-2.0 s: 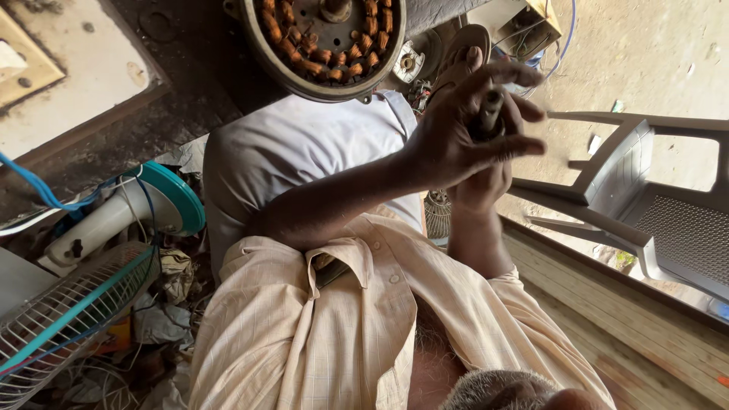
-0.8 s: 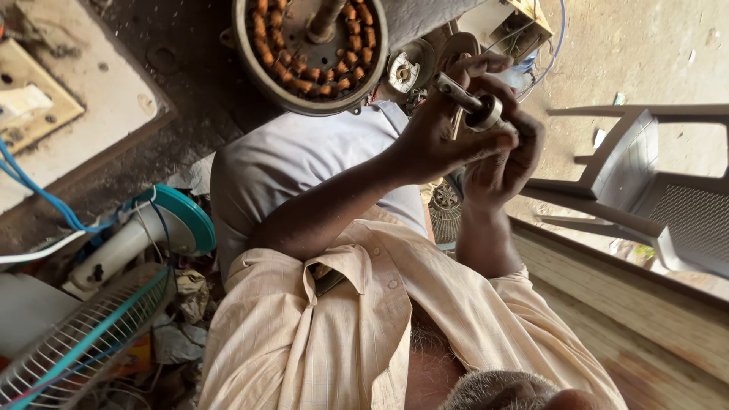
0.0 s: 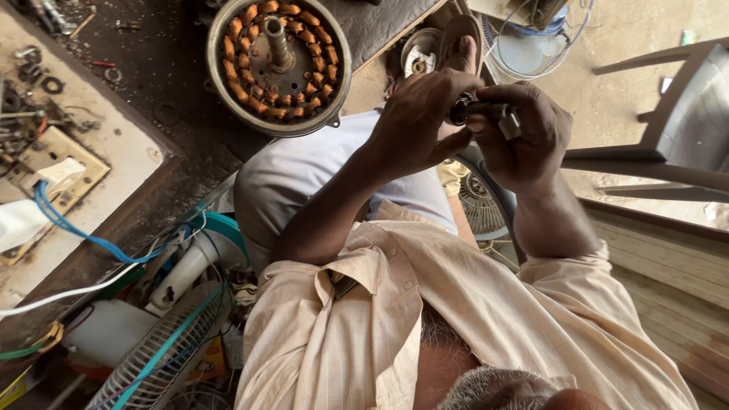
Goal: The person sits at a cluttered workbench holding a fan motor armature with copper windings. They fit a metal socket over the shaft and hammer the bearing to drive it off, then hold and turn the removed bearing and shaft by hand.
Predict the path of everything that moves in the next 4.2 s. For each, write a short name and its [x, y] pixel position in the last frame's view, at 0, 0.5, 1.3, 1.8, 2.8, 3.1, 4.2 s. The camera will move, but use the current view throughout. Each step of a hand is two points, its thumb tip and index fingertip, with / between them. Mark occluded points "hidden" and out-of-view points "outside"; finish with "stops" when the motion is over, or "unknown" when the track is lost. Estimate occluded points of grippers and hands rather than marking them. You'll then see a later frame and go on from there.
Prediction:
metal motor shaft: [484, 110] [447, 118] [447, 122] [453, 133] [451, 133] [450, 129] [423, 157]
steel ball bearing: [462, 109] [431, 116] [438, 121] [439, 131] [444, 133] [440, 127] hidden
left hand: [484, 133]/[480, 78] [464, 119]/[439, 98] [457, 103]/[438, 100] [478, 138]/[446, 115] [460, 124]/[448, 115] [464, 133]/[445, 115] [438, 149]/[420, 142]
right hand: [473, 116]/[488, 92] [444, 139]/[460, 117] [460, 130]/[468, 125] [446, 154]/[483, 143] [462, 156]/[476, 135] [453, 153]/[465, 124] [465, 166]/[438, 163]

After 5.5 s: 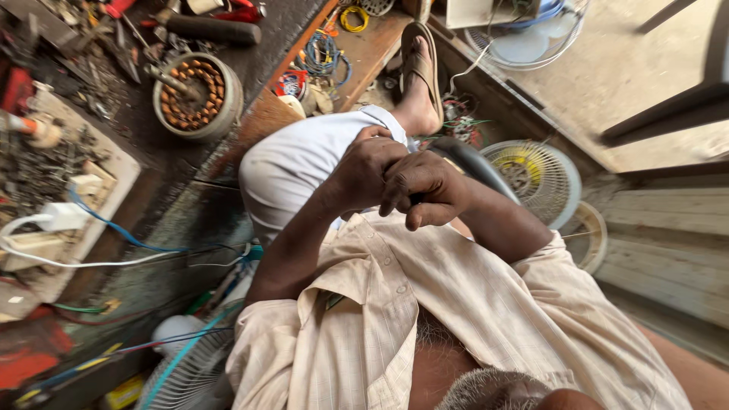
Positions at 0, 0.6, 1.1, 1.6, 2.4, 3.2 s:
metal motor shaft: hidden hidden hidden [296, 113] hidden [185, 155]
steel ball bearing: hidden hidden hidden [311, 119] hidden [180, 152]
left hand: [411, 184]/[402, 170] [363, 143]/[353, 145] [375, 99]/[360, 90] [331, 108]/[314, 109] [241, 157]/[228, 163] [195, 126]/[176, 137]
right hand: [416, 231]/[390, 213] [353, 175]/[337, 172] [341, 80]/[341, 90] [304, 125]/[297, 102] [200, 195]/[203, 194] [231, 124]/[229, 96]

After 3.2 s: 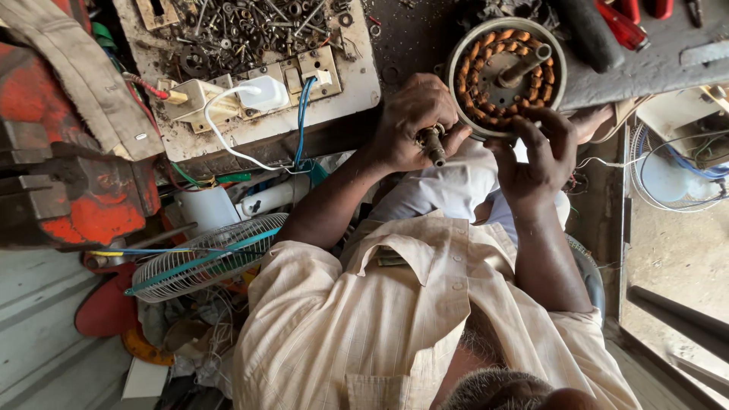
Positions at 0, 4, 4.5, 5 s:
metal motor shaft: [433, 146] [471, 160] [431, 154] [434, 188]
steel ball bearing: [429, 138] hidden hidden [429, 183]
round fan armature with copper windings: [507, 76] [489, 72] stops
left hand: [469, 127]/[446, 126] [469, 130]/[465, 128] [437, 143]/[433, 135] [459, 180]/[442, 177]

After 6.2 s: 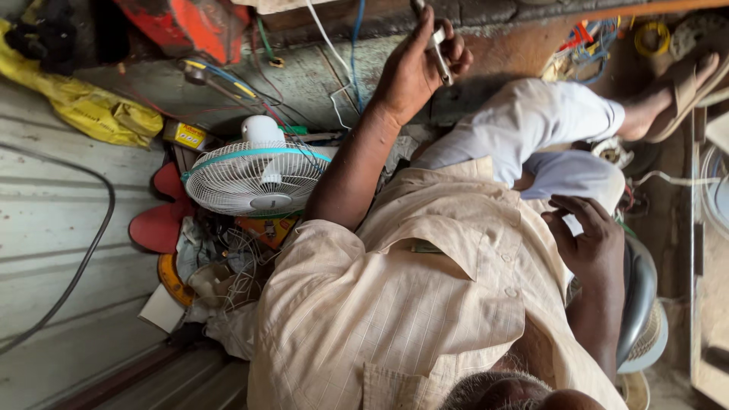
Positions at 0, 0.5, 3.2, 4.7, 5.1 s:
metal motor shaft: [434, 41] [434, 45] [279, 10] [492, 141] [491, 137]
steel ball bearing: [437, 39] hidden hidden [478, 137] [476, 131]
left hand: [421, 19]/[447, 39] [444, 33]/[448, 49] [322, 3]/[332, 32] [479, 161]/[477, 125] [478, 154]/[477, 114]
right hand: [546, 215]/[557, 199] [552, 204]/[561, 187] [495, 175]/[495, 148] [534, 141]/[528, 140] [537, 140]/[530, 136]

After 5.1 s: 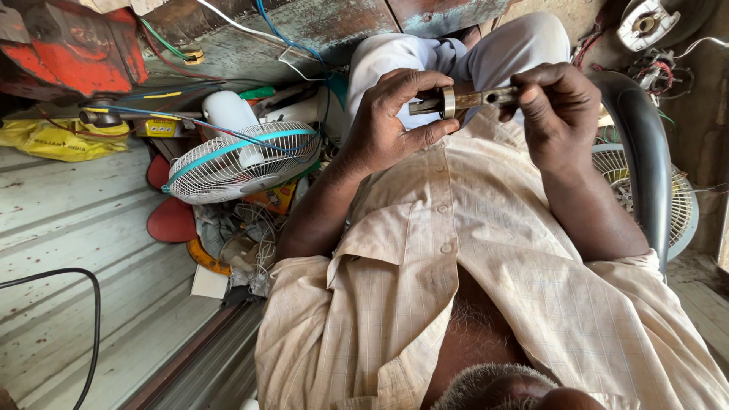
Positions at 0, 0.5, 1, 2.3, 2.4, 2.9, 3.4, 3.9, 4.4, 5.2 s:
metal motor shaft: [469, 100] [489, 89] [525, 76] [493, 101] [491, 99] [486, 100] [485, 99] [484, 99] [484, 100] [482, 104]
steel ball bearing: [448, 101] [432, 91] [405, 85] [339, 81] [335, 80] [323, 71] [322, 67] [331, 74] [339, 75] [323, 48]
left hand: [455, 129]/[446, 80] [434, 117]/[435, 75] [381, 91]/[424, 76] [344, 111]/[330, 57] [341, 111]/[325, 57] [335, 100]/[307, 50] [335, 93]/[306, 45] [341, 98]/[315, 53] [348, 98]/[326, 53] [319, 69]/[324, 40]
right hand: [529, 92]/[521, 83] [560, 82]/[550, 81] [598, 70]/[589, 78] [552, 89]/[540, 88] [551, 88]/[540, 87] [545, 91]/[535, 92] [544, 91]/[535, 92] [543, 89]/[534, 89] [542, 90]/[530, 87] [538, 97]/[528, 96]

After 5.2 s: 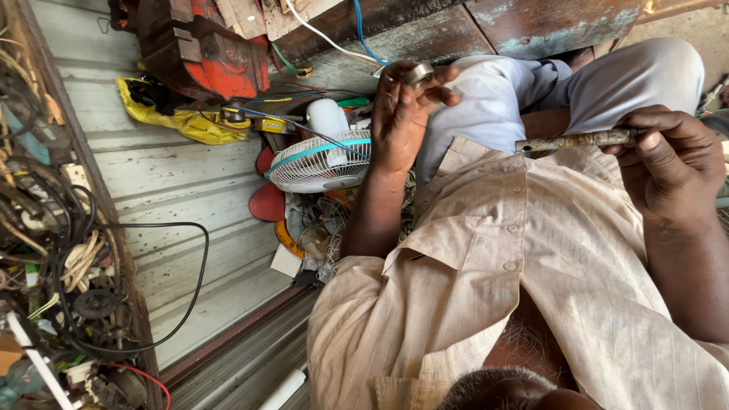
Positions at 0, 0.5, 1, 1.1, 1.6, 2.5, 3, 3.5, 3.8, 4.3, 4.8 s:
metal motor shaft: [579, 140] [576, 138] [579, 139] [580, 140] [581, 140] [596, 119] [580, 133] [577, 147] [612, 105] outside outside
steel ball bearing: [418, 75] [416, 67] [429, 95] [430, 96] [429, 90] [431, 93] [390, 133] [488, 101] [534, 73] outside outside
left hand: [410, 93]/[420, 68] [398, 76]/[415, 67] [405, 107]/[426, 90] [406, 107]/[428, 91] [407, 101]/[429, 87] [419, 104]/[430, 88] [379, 145]/[388, 128] [462, 108]/[485, 97] [505, 78]/[529, 67] outside outside
right hand: [649, 140]/[637, 137] [649, 135]/[635, 132] [652, 137]/[640, 136] [653, 137]/[641, 136] [653, 137]/[639, 134] [679, 115]/[665, 96] [675, 132]/[660, 114] [663, 180]/[666, 148] [714, 144]/outside outside outside

